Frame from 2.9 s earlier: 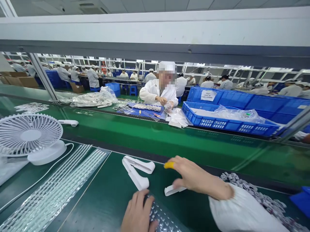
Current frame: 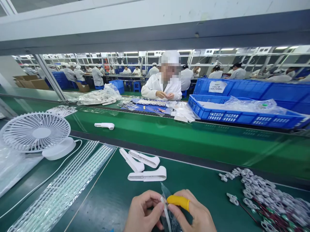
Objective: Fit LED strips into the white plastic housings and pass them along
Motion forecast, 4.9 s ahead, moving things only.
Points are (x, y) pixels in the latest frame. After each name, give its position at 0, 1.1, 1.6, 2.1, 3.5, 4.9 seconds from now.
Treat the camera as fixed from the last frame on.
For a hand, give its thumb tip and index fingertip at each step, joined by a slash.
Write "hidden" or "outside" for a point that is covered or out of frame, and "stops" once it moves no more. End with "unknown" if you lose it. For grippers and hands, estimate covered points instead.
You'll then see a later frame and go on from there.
clear plastic sheet of round stickers with white edge strip: (168, 209) (168, 206) (169, 206) (168, 207) (172, 214) (180, 224)
white plastic housing: (148, 175) (148, 175) (148, 175) (148, 175) (181, 201) (184, 212)
left hand: (167, 200)/(166, 205) (167, 213)/(172, 209) (162, 208)/(169, 214) (164, 215)/(171, 216) (166, 210)/(160, 185) (169, 221)/(172, 205)

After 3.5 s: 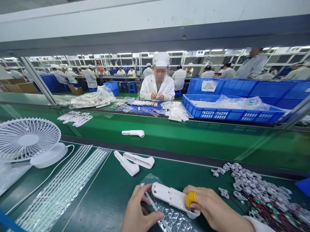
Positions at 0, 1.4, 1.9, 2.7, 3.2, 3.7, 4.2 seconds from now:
clear plastic sheet of round stickers with white edge strip: (167, 213) (174, 222) (174, 224) (174, 223) (171, 220) stops
white plastic housing: (174, 199) (177, 210) (178, 209) (179, 207) (182, 203) (181, 203) (180, 200)
left hand: (160, 210)/(155, 185) (164, 220)/(167, 204) (165, 221)/(167, 204) (164, 217)/(164, 201) (155, 207)/(160, 203) stops
right hand: (191, 198)/(192, 211) (212, 214)/(188, 208) (201, 216)/(190, 196) (199, 206)/(188, 190) (198, 206)/(191, 190) (197, 208)/(189, 192) (196, 211)/(189, 198)

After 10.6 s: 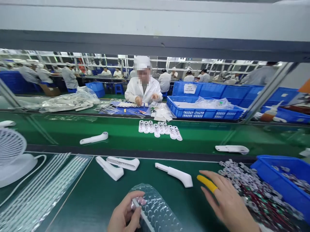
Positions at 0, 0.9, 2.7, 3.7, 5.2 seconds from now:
clear plastic sheet of round stickers with white edge strip: hidden (151, 205) (155, 216) (156, 219) (147, 197)
white plastic housing: (175, 174) (175, 174) (154, 197) (156, 201) (226, 148)
white plastic housing: (94, 138) (94, 138) (94, 138) (94, 138) (169, 143)
right hand: (206, 185)/(201, 182) (151, 200)/(148, 202) (172, 203)/(168, 196) (185, 195)/(172, 196) (173, 143)/(171, 139)

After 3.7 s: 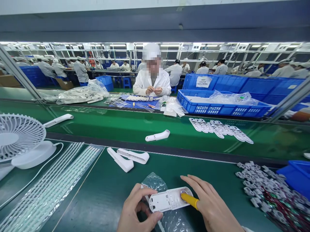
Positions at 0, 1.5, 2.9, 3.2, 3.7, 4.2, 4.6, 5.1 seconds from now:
clear plastic sheet of round stickers with white edge strip: (169, 216) (158, 192) (154, 202) (154, 202) (158, 200) (163, 209) (160, 214) (161, 215)
white plastic housing: (170, 200) (276, 152) stops
white plastic housing: (158, 136) (180, 139) (181, 175) (181, 175) (177, 174) (178, 203) (170, 201) (170, 201)
left hand: (162, 208)/(159, 194) (148, 185)/(132, 168) (154, 193)/(153, 197) (157, 197)/(156, 202) (144, 183)/(130, 165) (157, 196)/(159, 199) (151, 188)/(147, 205) (152, 190)/(147, 206)
right hand: (199, 195)/(183, 194) (185, 139)/(183, 135) (158, 191)/(153, 191) (157, 192)/(156, 197) (185, 167)/(183, 173) (179, 172)/(181, 182) (189, 191)/(189, 190) (192, 203)/(185, 206)

